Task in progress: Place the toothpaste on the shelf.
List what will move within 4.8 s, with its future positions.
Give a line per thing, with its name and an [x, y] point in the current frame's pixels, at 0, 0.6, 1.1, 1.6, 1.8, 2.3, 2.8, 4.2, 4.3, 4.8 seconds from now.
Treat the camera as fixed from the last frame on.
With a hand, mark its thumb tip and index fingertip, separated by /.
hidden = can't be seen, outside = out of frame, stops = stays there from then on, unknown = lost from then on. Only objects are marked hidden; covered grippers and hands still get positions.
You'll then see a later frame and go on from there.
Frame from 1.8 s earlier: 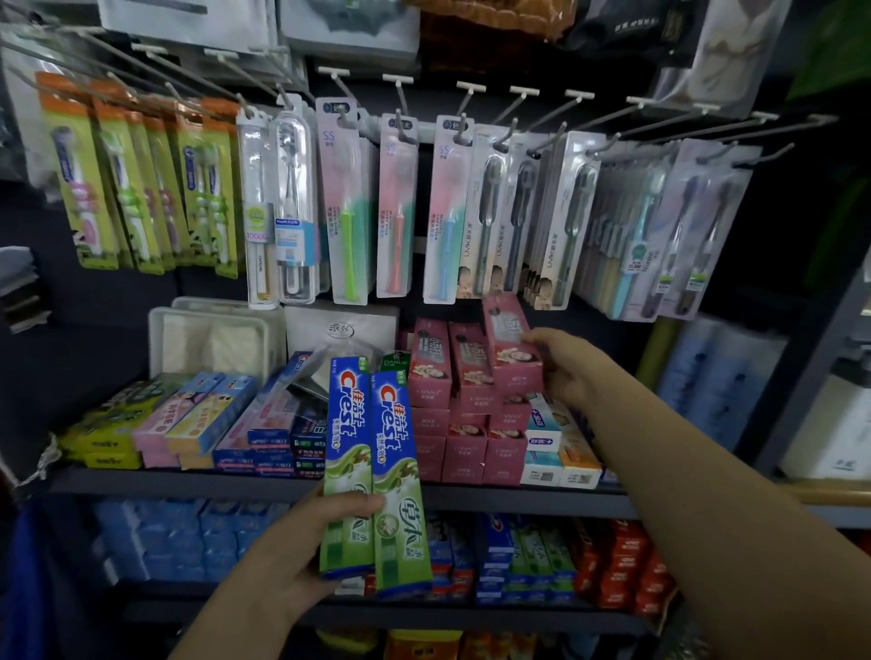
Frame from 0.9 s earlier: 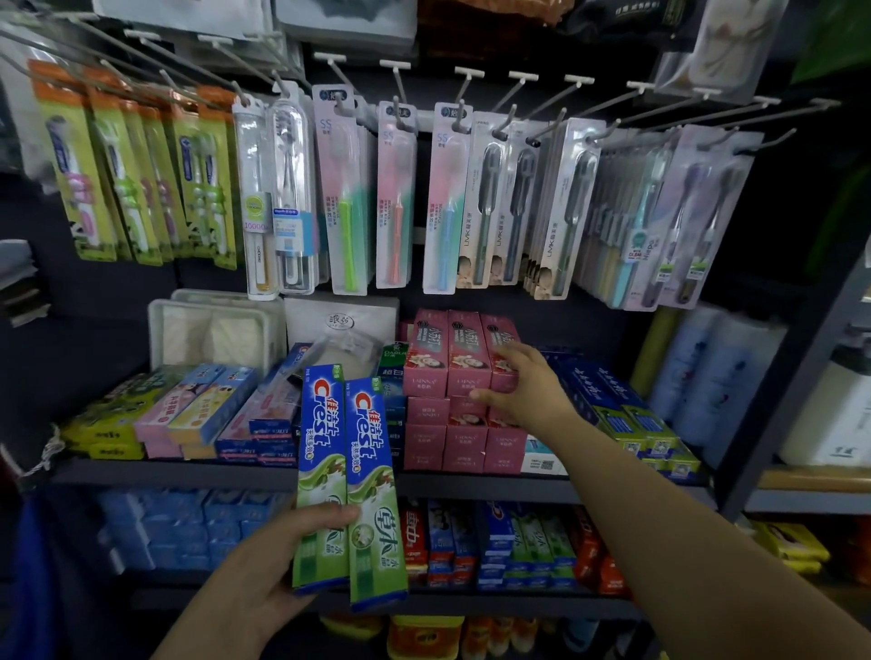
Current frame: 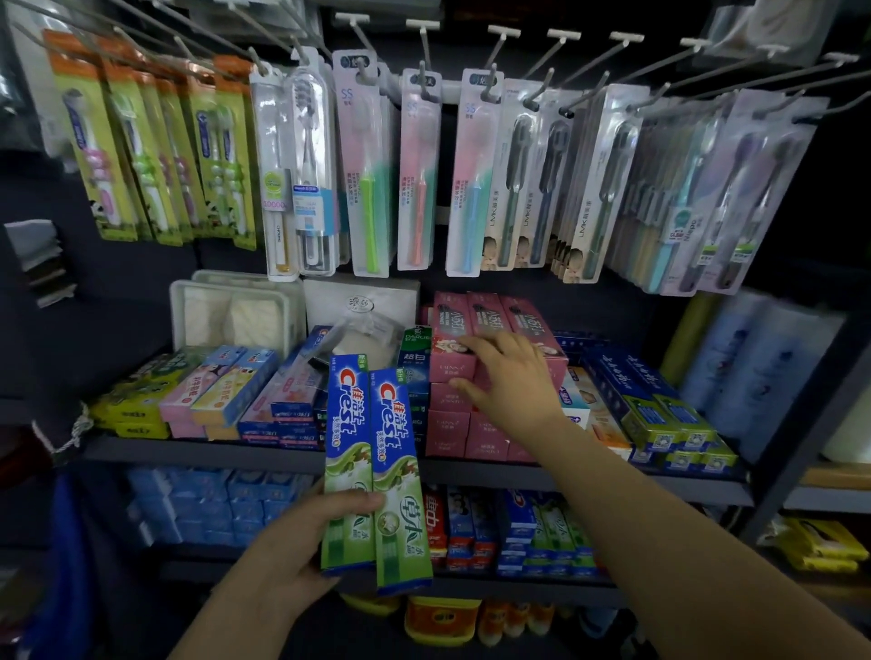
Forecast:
blue-green Crest toothpaste box: [397, 479] [415, 514] outside outside outside [553, 526] [540, 522] stops
blue-green Crest toothpaste box: [348, 461] [363, 500] outside outside outside [508, 658] [495, 633] [570, 531] [568, 528] [563, 521]
left hand: [388, 509]/[395, 483] [409, 567]/[407, 510] outside outside outside outside/[516, 656] [507, 656]/[502, 635] [471, 650]/[475, 634] [461, 653]/[466, 637] outside
right hand: [453, 373]/[461, 329] [443, 563]/[439, 571] outside outside outside [565, 552]/[567, 552] [559, 556]/[546, 532] [582, 561]/[580, 565] [582, 558]/[583, 557] [589, 573]/[587, 554]

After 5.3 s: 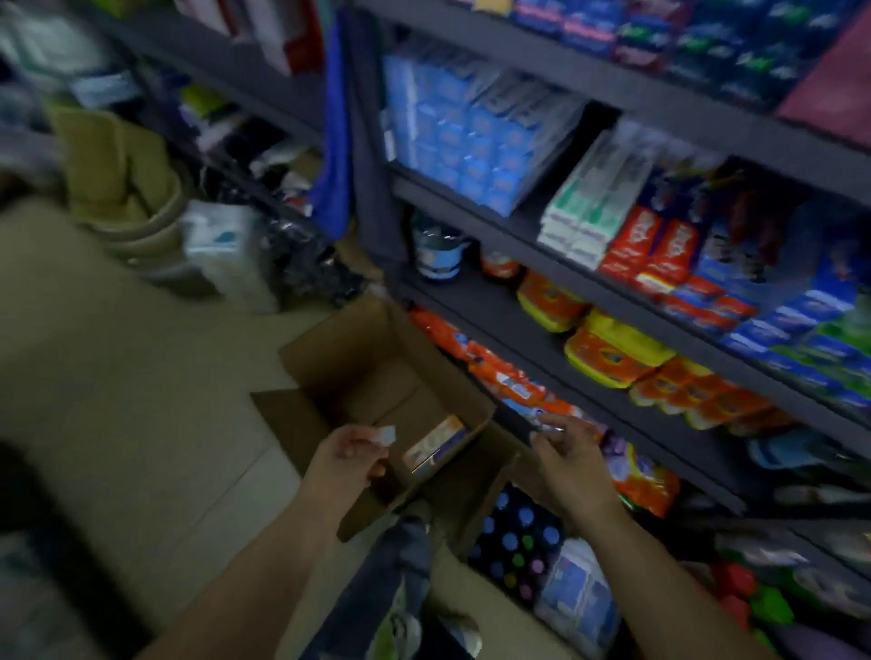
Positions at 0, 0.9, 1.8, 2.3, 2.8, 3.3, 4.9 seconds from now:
orange-white toothpaste box: [434, 442] [434, 442] [422, 440] [424, 444] [414, 436] [381, 425] [415, 401]
purple toothpaste box: hidden hidden hidden hidden hidden [372, 451] [399, 402]
left hand: [381, 451]/[383, 441] [375, 438]/[379, 433] [416, 460]/[413, 458] [422, 460]/[416, 459] [415, 454]/[412, 456] [386, 439]/[376, 436] unknown
right hand: [530, 432]/[534, 420] [412, 411]/[414, 404] [428, 425]/[426, 428] [427, 425]/[423, 428] [426, 415]/[422, 418] [422, 421]/[421, 421] [415, 400]/[411, 399]

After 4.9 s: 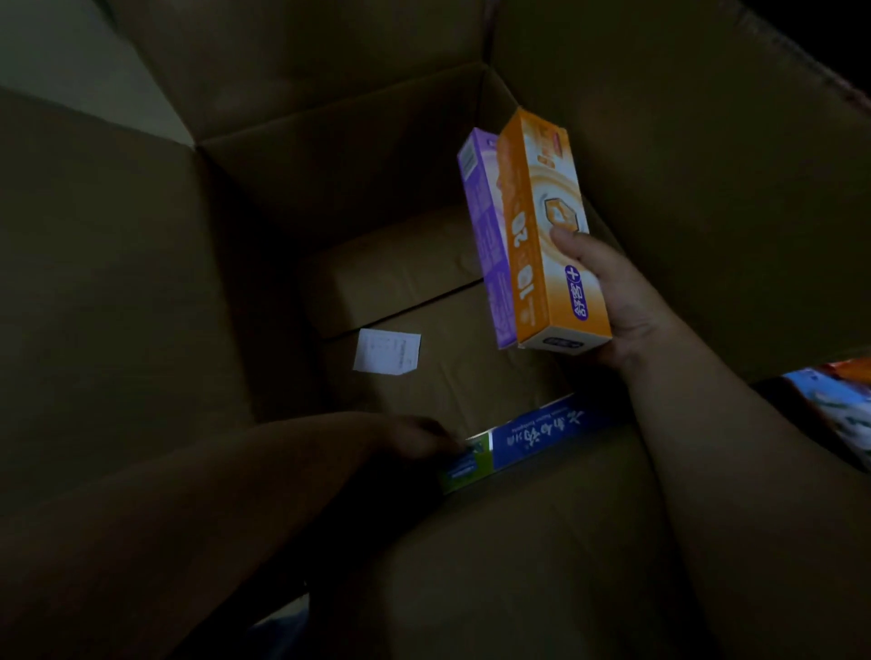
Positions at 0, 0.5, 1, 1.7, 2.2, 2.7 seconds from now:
orange-white toothpaste box: [551, 234] [548, 242] [547, 244] [532, 242] outside hidden
purple toothpaste box: [485, 238] [481, 243] [481, 244] [466, 240] outside hidden
blue-green Yunnan Baiyao toothpaste box: [528, 437] [530, 438] [532, 438] [426, 283] outside hidden
blue-green Yunnan Baiyao toothpaste box: hidden hidden [515, 419] [400, 276] outside hidden
right hand: [549, 237]/[526, 242] [543, 236]/[526, 244] [540, 236]/[521, 244] [531, 245]/[501, 252] unknown

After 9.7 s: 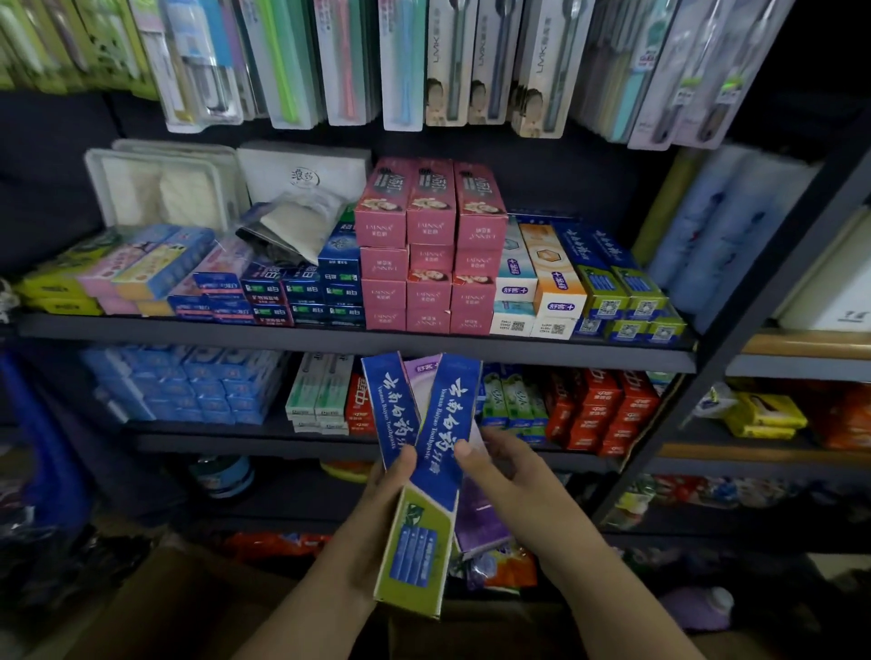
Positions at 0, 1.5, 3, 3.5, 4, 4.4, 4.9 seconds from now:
purple toothpaste box: [470, 483] [470, 416] [530, 244] [519, 235] stops
blue-green Yunnan Baiyao toothpaste box: [431, 479] [455, 512] [402, 454] [397, 454] [411, 460] [430, 468] [585, 404]
blue-green Yunnan Baiyao toothpaste box: [392, 429] [412, 487] [373, 473] [368, 480] [380, 474] [400, 479] [438, 458]
left hand: [395, 496]/[423, 435] [432, 482]/[452, 473] [375, 427]/[388, 419] [402, 419]/[373, 413] [400, 445]/[410, 438] [418, 440]/[423, 430] [461, 461]/[456, 444]
right hand: [454, 443]/[464, 432] [452, 443]/[465, 434] [542, 264]/[549, 268] [544, 262]/[537, 253] [512, 306]/[518, 291] [440, 535]/[438, 500] [588, 478]/[580, 454]

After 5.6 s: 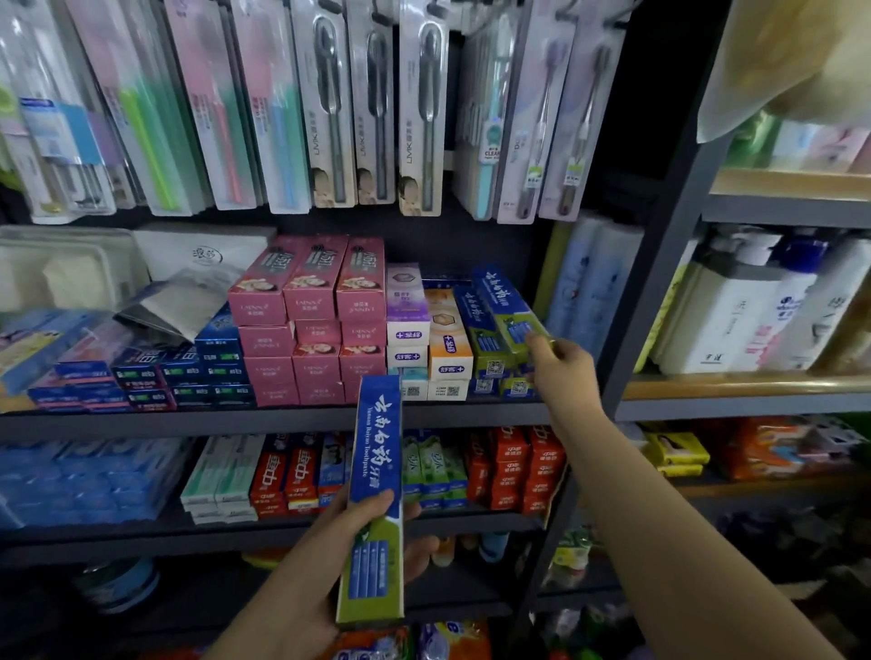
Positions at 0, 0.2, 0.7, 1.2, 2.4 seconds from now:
blue-green Yunnan Baiyao toothpaste box: [510, 312] [547, 305] [541, 327] stops
blue-green Yunnan Baiyao toothpaste box: [374, 493] [388, 495] [419, 499] [440, 485] [489, 314]
left hand: [396, 497]/[405, 474] [409, 500]/[415, 475] [442, 503]/[447, 486] [447, 469]/[461, 480] [287, 577]/[297, 580]
right hand: [529, 327]/[534, 337] [577, 320]/[581, 330] [567, 346]/[560, 360] [534, 417]/[537, 418] [503, 328]/[515, 342]

